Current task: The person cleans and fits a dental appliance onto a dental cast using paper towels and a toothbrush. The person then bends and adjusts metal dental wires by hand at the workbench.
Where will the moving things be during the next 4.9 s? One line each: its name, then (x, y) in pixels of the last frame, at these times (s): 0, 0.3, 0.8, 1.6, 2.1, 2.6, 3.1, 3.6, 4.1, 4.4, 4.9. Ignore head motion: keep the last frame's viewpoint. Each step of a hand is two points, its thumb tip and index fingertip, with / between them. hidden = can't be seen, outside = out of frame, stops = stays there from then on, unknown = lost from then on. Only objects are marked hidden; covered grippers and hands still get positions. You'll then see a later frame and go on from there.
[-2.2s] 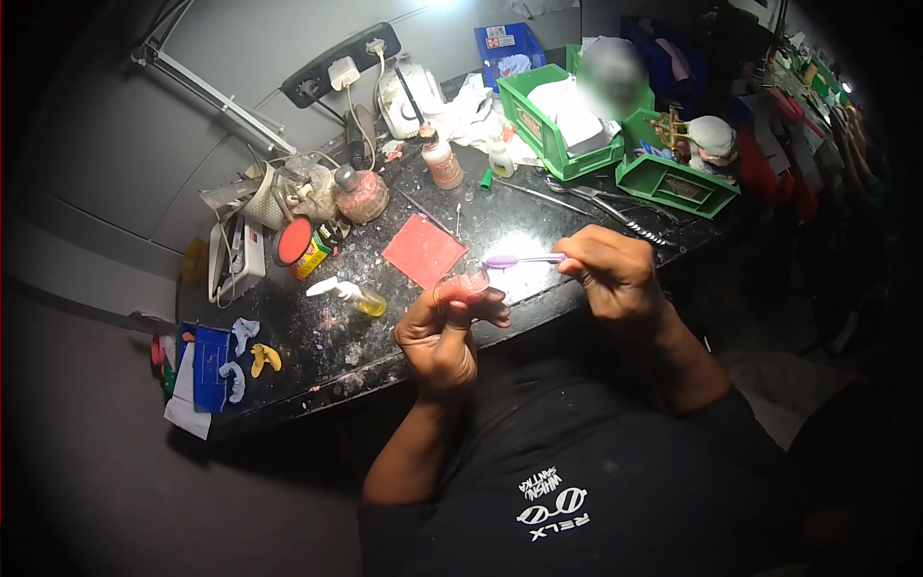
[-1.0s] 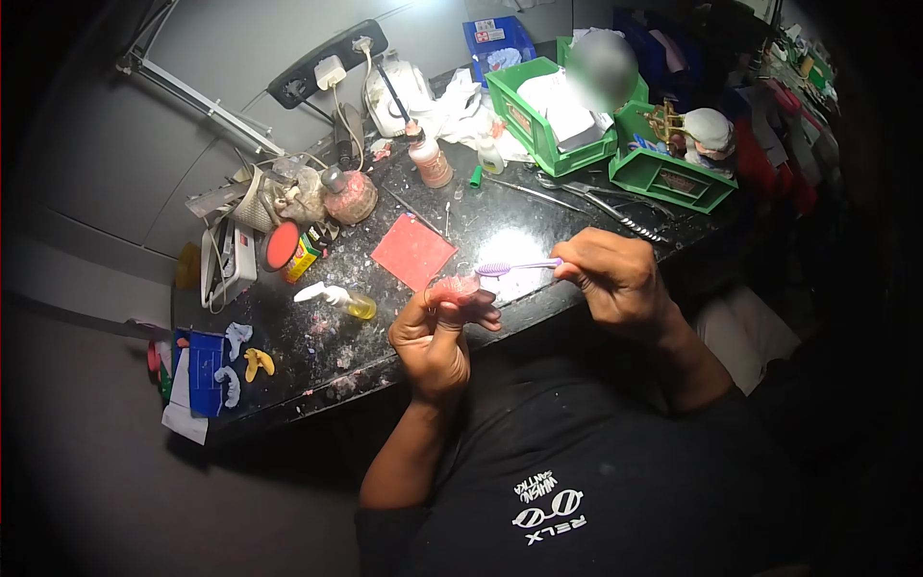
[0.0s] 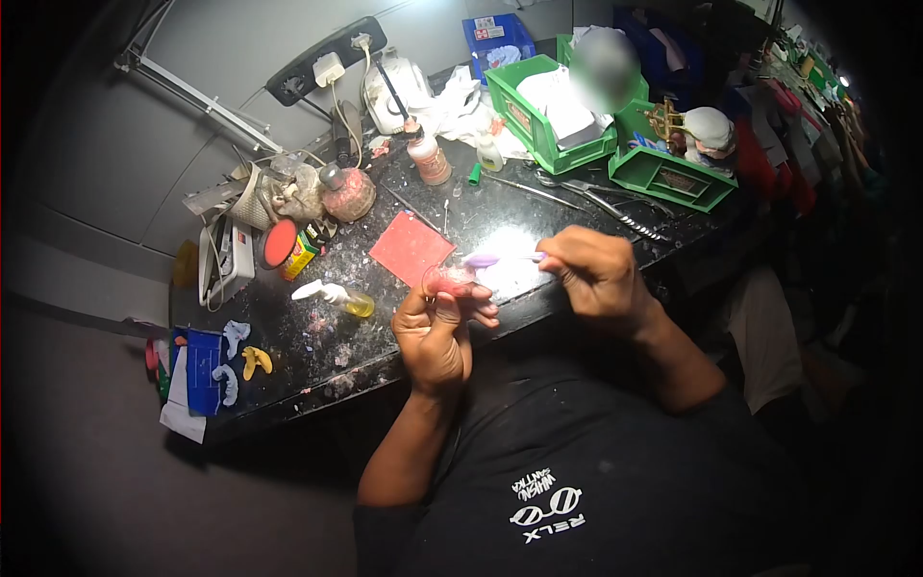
purple and white toothbrush: (534, 257) (545, 258) (529, 262) (543, 265) (563, 257) (563, 279) (559, 305) (556, 316) (539, 332) (558, 246) (546, 306)
pink dental appliance: (450, 280) (447, 283) (461, 286) (482, 291) (420, 293) (487, 325) (503, 363) (513, 347) (522, 341) (477, 344) (488, 359)
left hand: (444, 293)/(453, 283) (441, 292)/(454, 281) (462, 290)/(476, 279) (484, 298)/(483, 277) (427, 293)/(425, 286) (477, 314)/(487, 331) (500, 349)/(495, 371) (507, 340)/(510, 360) (513, 342)/(515, 360) (465, 337)/(473, 353) (480, 340)/(487, 362)
right hand: (544, 263)/(543, 255) (556, 259)/(556, 250) (544, 266)/(540, 252) (506, 288)/(506, 275) (556, 255)/(581, 262) (564, 273)/(579, 268) (563, 312)/(585, 287) (559, 327)/(587, 299) (545, 339)/(568, 314) (556, 249)/(578, 238) (550, 309)/(569, 290)

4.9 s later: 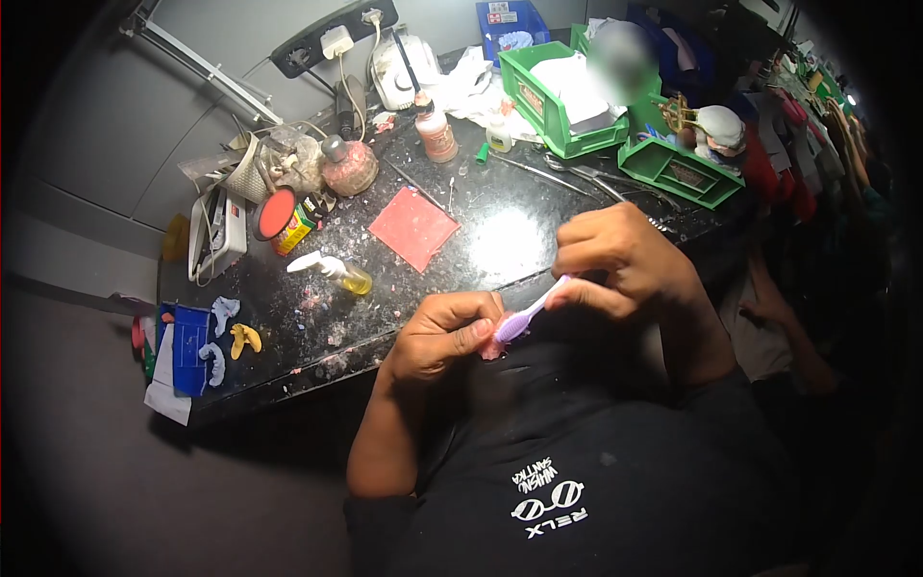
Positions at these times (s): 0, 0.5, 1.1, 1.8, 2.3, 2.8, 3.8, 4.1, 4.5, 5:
purple and white toothbrush: (557, 288) (545, 306) (569, 219) (555, 196) stops
pink dental appliance: (495, 340) (514, 325) (482, 325) (475, 280) (473, 278) (465, 280) (564, 234) (598, 214) (612, 200) (515, 175)
pale blue dental cast: (515, 40) (515, 40) (515, 40) (515, 40) (515, 40) (512, 27) (589, 242) (605, 238) (598, 230) (480, 181)
left hand: (489, 320)/(493, 344) (501, 319)/(504, 343) (472, 314)/(476, 341) (464, 266)/(477, 283) (461, 277)/(473, 292) (455, 272)/(472, 285) (526, 255)/(558, 224) (576, 226)/(588, 166) (587, 232)/(574, 210) (470, 179)/(474, 149)
right hand: (561, 292)/(579, 273) (548, 320)/(570, 293) (569, 222)/(584, 214) (508, 18)/(515, 8) (527, 33)/(518, 23) outside (585, 211)/(583, 216) (617, 206)/(607, 201) (631, 204)/(628, 196) (530, 161)/(521, 154)

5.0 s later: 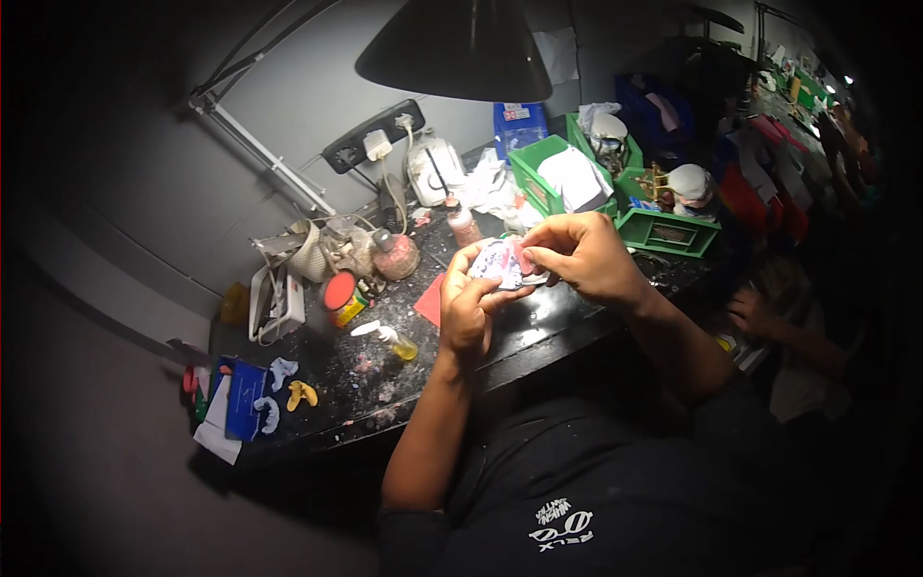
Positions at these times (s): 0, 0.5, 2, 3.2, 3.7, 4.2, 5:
pink dental appliance: (522, 258) (460, 237) (445, 256) (453, 259) (450, 259) (446, 260) (447, 234)
pale blue dental cast: (498, 265) (444, 235) (437, 255) (446, 254) (444, 256) (441, 259) (445, 235)
left hand: (490, 264)/(492, 240) (441, 222)/(443, 212) (427, 242)/(422, 228) (439, 243)/(434, 231) (439, 245)/(432, 233) (435, 249)/(430, 237) (442, 249)/(435, 238)
right hand: (532, 247)/(526, 241) (467, 225)/(459, 214) (455, 251)/(435, 239) (453, 237)/(443, 237) (451, 243)/(441, 238) (450, 244)/(442, 247) (460, 226)/(449, 207)

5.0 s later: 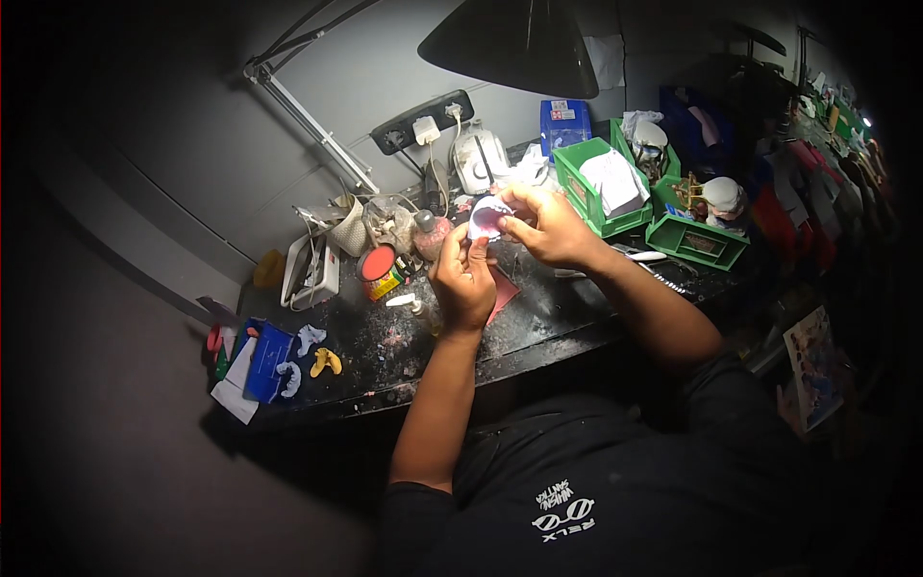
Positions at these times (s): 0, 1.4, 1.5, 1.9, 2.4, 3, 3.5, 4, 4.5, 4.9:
pale blue dental cast: (487, 219) (476, 230) stops
right hand: (502, 213)/(493, 194) (495, 232)/(489, 210) (492, 234)/(486, 212) (495, 239)/(489, 226) (497, 232)/(489, 210) stops

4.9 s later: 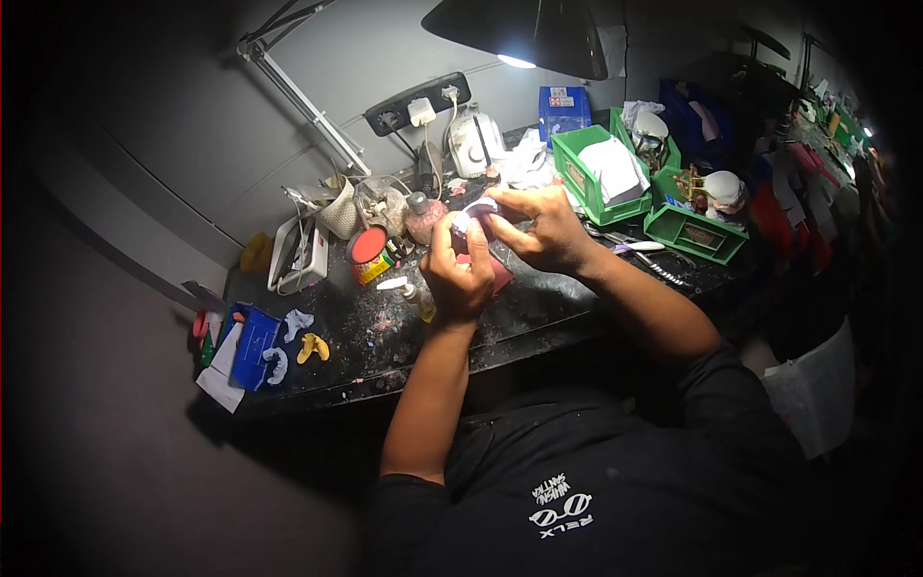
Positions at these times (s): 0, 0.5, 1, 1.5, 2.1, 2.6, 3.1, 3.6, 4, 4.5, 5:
pink dental appliance: (479, 212) (473, 226) (473, 228) (478, 227) stops
right hand: (492, 219)/(485, 197) (488, 215)/(467, 212) (488, 221)/(468, 210) (487, 212)/(472, 212) (482, 220)/(478, 211) (482, 216)/(483, 216) (480, 199)/(483, 213) (480, 232)/(473, 223) (481, 231)/(473, 224) (481, 216)/(473, 211) (485, 213)/(480, 207)

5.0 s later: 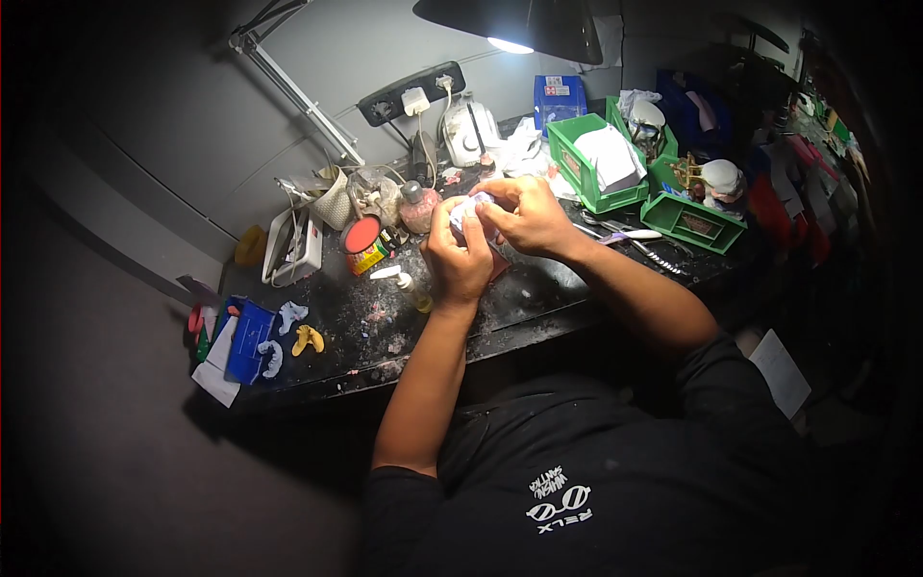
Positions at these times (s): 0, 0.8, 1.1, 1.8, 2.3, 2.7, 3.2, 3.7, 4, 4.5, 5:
pink dental appliance: (476, 212) (482, 199) (480, 193) (476, 201) hidden hidden hidden hidden hidden (478, 198) (457, 196)
pale blue dental cast: (469, 213) (476, 204) (477, 195) (475, 203) hidden hidden hidden hidden hidden (478, 204) (459, 201)
white paper towel: (524, 147) (520, 155) (515, 88) (511, 138) (507, 227) (500, 209) (515, 204) (513, 202) (513, 194) (528, 184) (540, 156)
left hand: (469, 207)/(467, 198) (446, 200)/(469, 186) (452, 202)/(453, 184) (504, 221)/(450, 181) (504, 237)/(463, 196) (498, 230)/(466, 191) (515, 233)/(478, 191) (519, 231)/(476, 190) (522, 232)/(485, 191) (507, 223)/(457, 180) (498, 216)/(429, 187)
right hand: (480, 201)/(474, 195) (527, 130)/(518, 127) (528, 63)/(529, 58) (517, 143)/(510, 132) (495, 230)/(495, 209) (498, 214)/(504, 203) (504, 210)/(507, 195) (501, 201)/(501, 195) (502, 204)/(500, 192) (521, 193)/(520, 193) (544, 136)/(538, 133)

